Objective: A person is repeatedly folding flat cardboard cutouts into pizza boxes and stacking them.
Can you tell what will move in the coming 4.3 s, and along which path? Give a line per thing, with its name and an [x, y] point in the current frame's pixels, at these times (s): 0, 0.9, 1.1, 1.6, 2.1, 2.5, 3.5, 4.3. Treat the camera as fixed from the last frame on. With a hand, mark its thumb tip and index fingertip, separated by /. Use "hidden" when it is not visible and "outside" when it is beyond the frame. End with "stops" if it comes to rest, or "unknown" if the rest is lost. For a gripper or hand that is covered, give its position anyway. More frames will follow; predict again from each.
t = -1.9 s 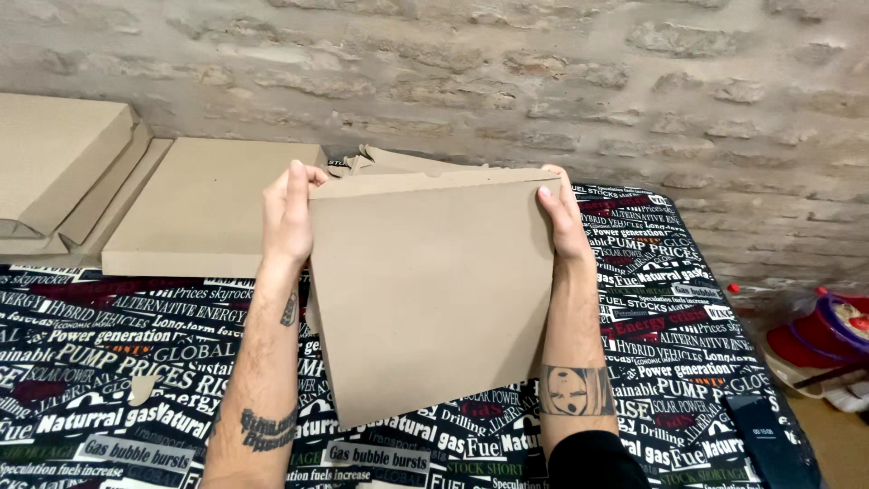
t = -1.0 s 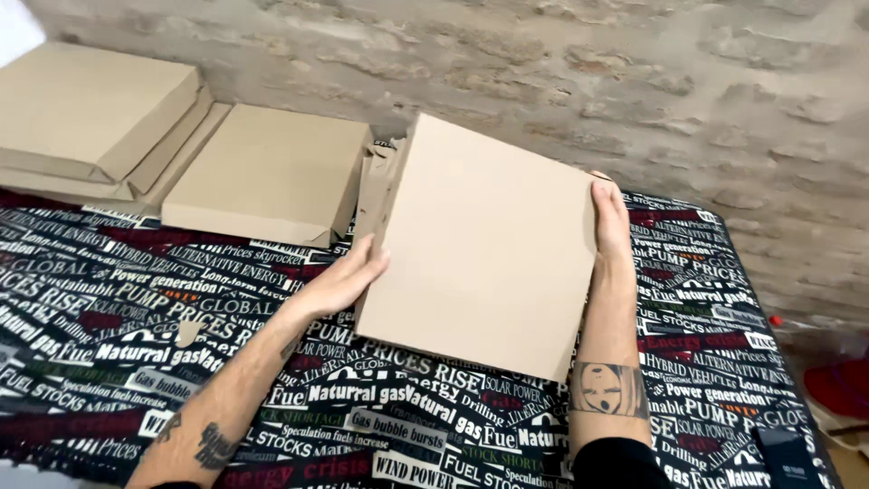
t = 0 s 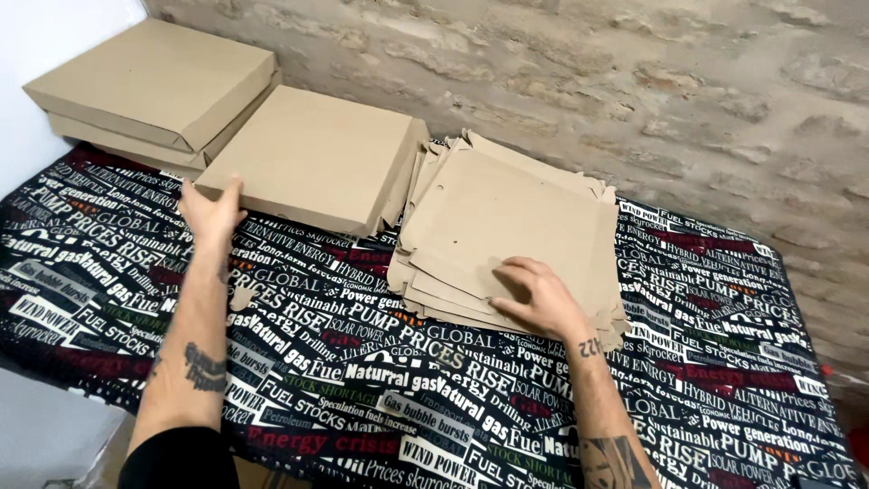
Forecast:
cardboard pizza box lid with holes: [513, 228] [534, 222] [543, 220] [573, 209] [574, 204] [576, 205] [579, 215] [598, 205]
left hand: [237, 178]/[190, 180] [380, 222]/[393, 205] [385, 222]/[402, 206] [456, 263]/[458, 263] [452, 278]/[457, 278] [466, 276]/[470, 273] [463, 284]/[462, 280] [464, 273]/[474, 272]
right hand: [496, 303]/[497, 270] [503, 293]/[490, 286] [513, 292]/[493, 283] [519, 278]/[518, 273] [511, 278]/[507, 274] [506, 282]/[497, 278] [498, 293]/[496, 282] [501, 294]/[483, 292]

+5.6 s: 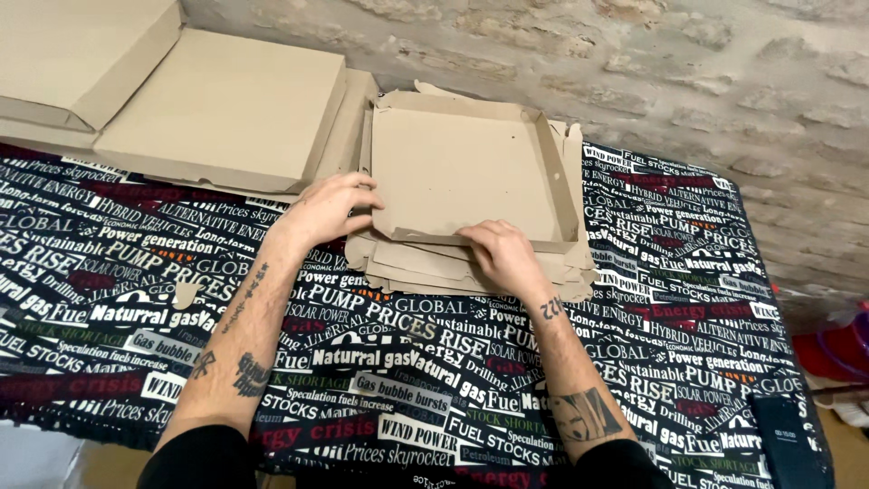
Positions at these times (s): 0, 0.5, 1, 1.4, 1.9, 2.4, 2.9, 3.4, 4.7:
cardboard pizza box lid with holes: [464, 174] [466, 185] [485, 176] [491, 175] [495, 180] [444, 142] [211, 107] [230, 103] [221, 102]
cardboard pizza box base: hidden hidden hidden hidden hidden [440, 236] [440, 236] [440, 236] [501, 170]
left hand: [364, 222]/[380, 207] [376, 216]/[397, 206] [402, 228]/[404, 225] [397, 228]/[407, 225] [418, 232]/[424, 231] [353, 187]/[355, 181] [89, 164]/[79, 151] [155, 113]/[154, 95] [411, 220]/[411, 221]
right hand: [472, 242]/[457, 234] [474, 254]/[461, 259] [550, 217]/[543, 189] [475, 236]/[472, 229] [470, 245]/[463, 241] [515, 215]/[520, 186] [515, 236]/[520, 205] [496, 257]/[496, 234] [480, 235]/[475, 233]

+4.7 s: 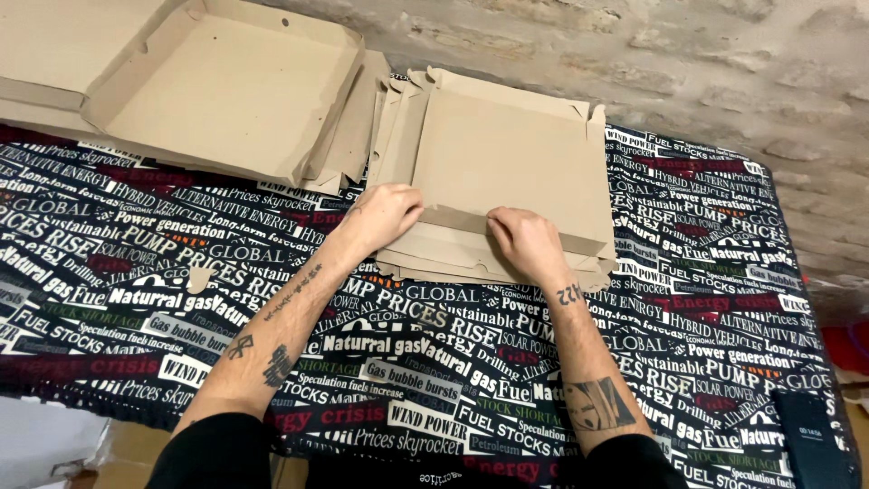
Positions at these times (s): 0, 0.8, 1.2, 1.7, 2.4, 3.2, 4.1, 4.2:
cardboard pizza box base: [511, 163] [518, 170] [518, 172] [514, 172] [475, 193] [491, 174] [509, 173] [513, 173]
left hand: [421, 210]/[421, 211] [436, 222]/[436, 220] [442, 232]/[442, 232] [442, 228]/[445, 229] [370, 192]/[389, 178] [421, 234]/[422, 223] [415, 226]/[414, 224] [423, 230]/[423, 228]
right hand: [492, 225]/[487, 224] [476, 222]/[489, 228] [452, 232]/[463, 238] [455, 232]/[464, 231] [513, 268]/[498, 276] [471, 242]/[466, 234] [491, 239]/[486, 237] [487, 240]/[483, 239]

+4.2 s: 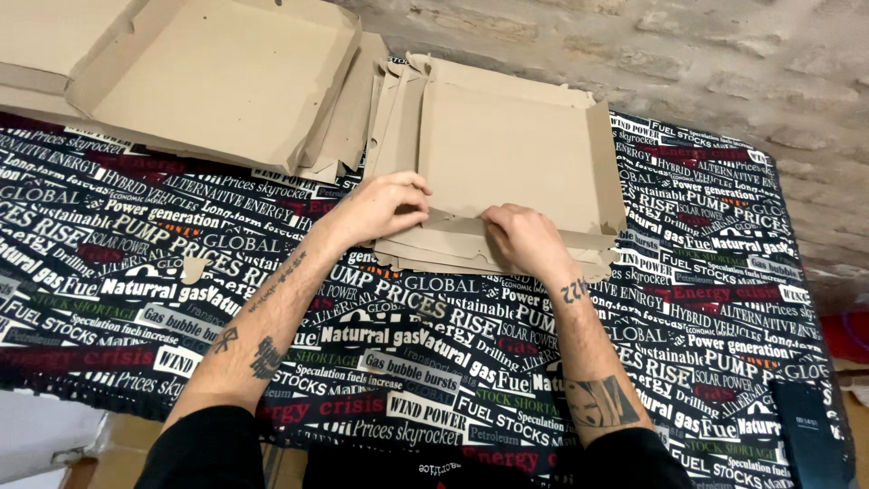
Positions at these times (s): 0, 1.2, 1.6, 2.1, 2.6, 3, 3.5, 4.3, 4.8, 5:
cardboard pizza box lid with holes: [217, 75] [217, 75] [217, 75] [217, 75] [223, 40] [368, 59] [533, 106] [491, 167] [486, 171] [483, 178]
cardboard pizza box base: [516, 160] [497, 154] [505, 155] [493, 157] [490, 160] [490, 160] [490, 160] hidden hidden hidden
left hand: [423, 218]/[423, 216] [401, 239]/[415, 216] [422, 219]/[424, 217] [348, 144]/[334, 116] [254, 86]/[250, 89] [118, 119]/[129, 95] [428, 163]/[409, 151] [389, 212]/[370, 199] [407, 203]/[375, 191] [411, 186]/[386, 191]
right hand: [488, 229]/[484, 228] [469, 229]/[464, 219] [468, 230]/[463, 225] [452, 237]/[444, 233] [482, 216]/[480, 194] [578, 165]/[600, 124] [631, 179]/[614, 187] [578, 206]/[581, 217] [564, 213]/[583, 208] [561, 210]/[579, 211]

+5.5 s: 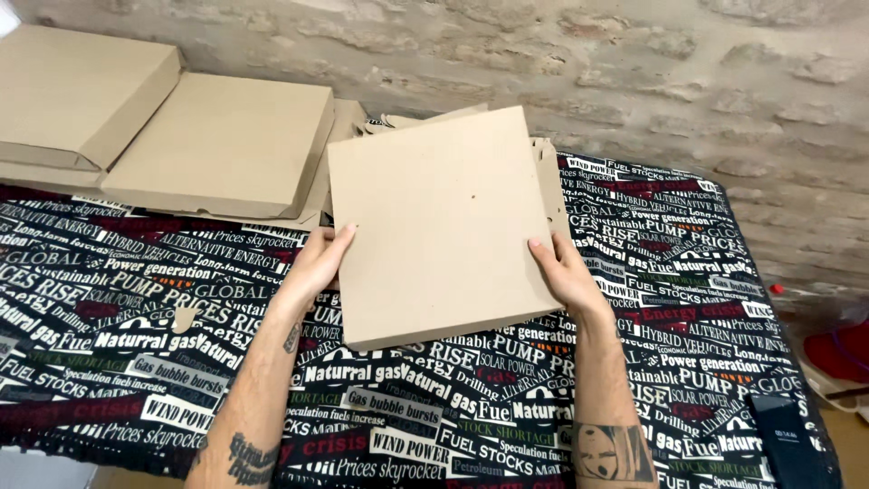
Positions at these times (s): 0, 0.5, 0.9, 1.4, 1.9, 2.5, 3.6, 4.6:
cardboard pizza box lid with holes: [441, 224] [418, 222] [414, 223] [415, 217] [409, 222] [408, 219] [404, 216] [416, 248]
cardboard pizza box base: [441, 231] [416, 216] [412, 218] [414, 213] hidden hidden hidden hidden
left hand: [357, 226]/[346, 244] [291, 142]/[268, 113] [314, 157]/[293, 129] [340, 147]/[312, 120] [346, 158]/[332, 129] [343, 139]/[329, 131] [238, 99]/[247, 162] [310, 280]/[307, 243]
right hand: [528, 240]/[542, 237] [530, 239]/[525, 218] [529, 244]/[532, 215] [528, 241]/[532, 213] [526, 246]/[535, 212] [529, 245]/[536, 213] [529, 242]/[535, 212] [532, 223]/[533, 201]

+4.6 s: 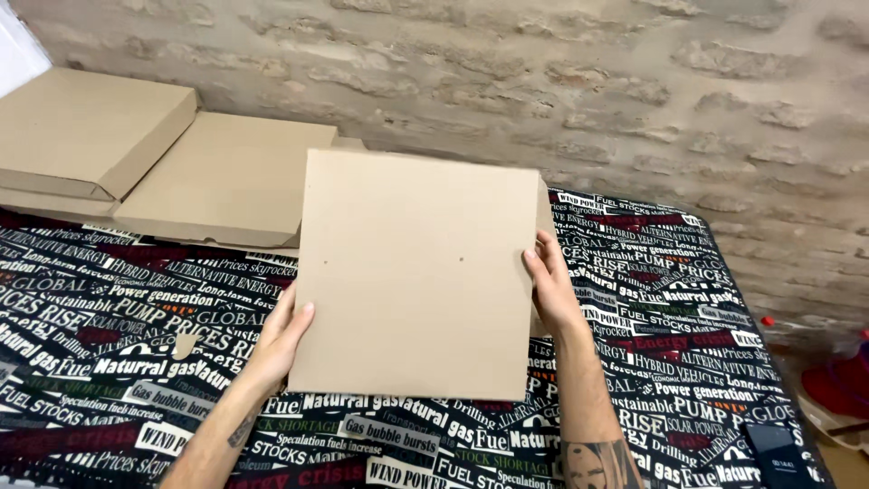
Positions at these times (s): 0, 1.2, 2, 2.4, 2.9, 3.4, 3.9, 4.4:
cardboard pizza box lid with holes: [415, 274] [409, 331] [345, 266] [225, 192] [222, 161] stops
flat cardboard pizza box cutout: hidden [462, 217] [462, 217] [462, 217] [462, 217] [436, 231] [440, 224] [440, 220]
left hand: [314, 304]/[311, 269] [296, 347]/[298, 323] [193, 295]/[197, 280] [93, 230]/[94, 235] [299, 234]/[291, 207] [337, 240]/[346, 216] [348, 279]/[368, 262] [347, 274]/[367, 253]
right hand: [526, 251]/[527, 231] [523, 249]/[525, 233] [516, 249]/[518, 227] [499, 266]/[491, 249] [441, 324]/[438, 290] [445, 304]/[439, 292] [458, 285]/[453, 279] [458, 289]/[463, 288]

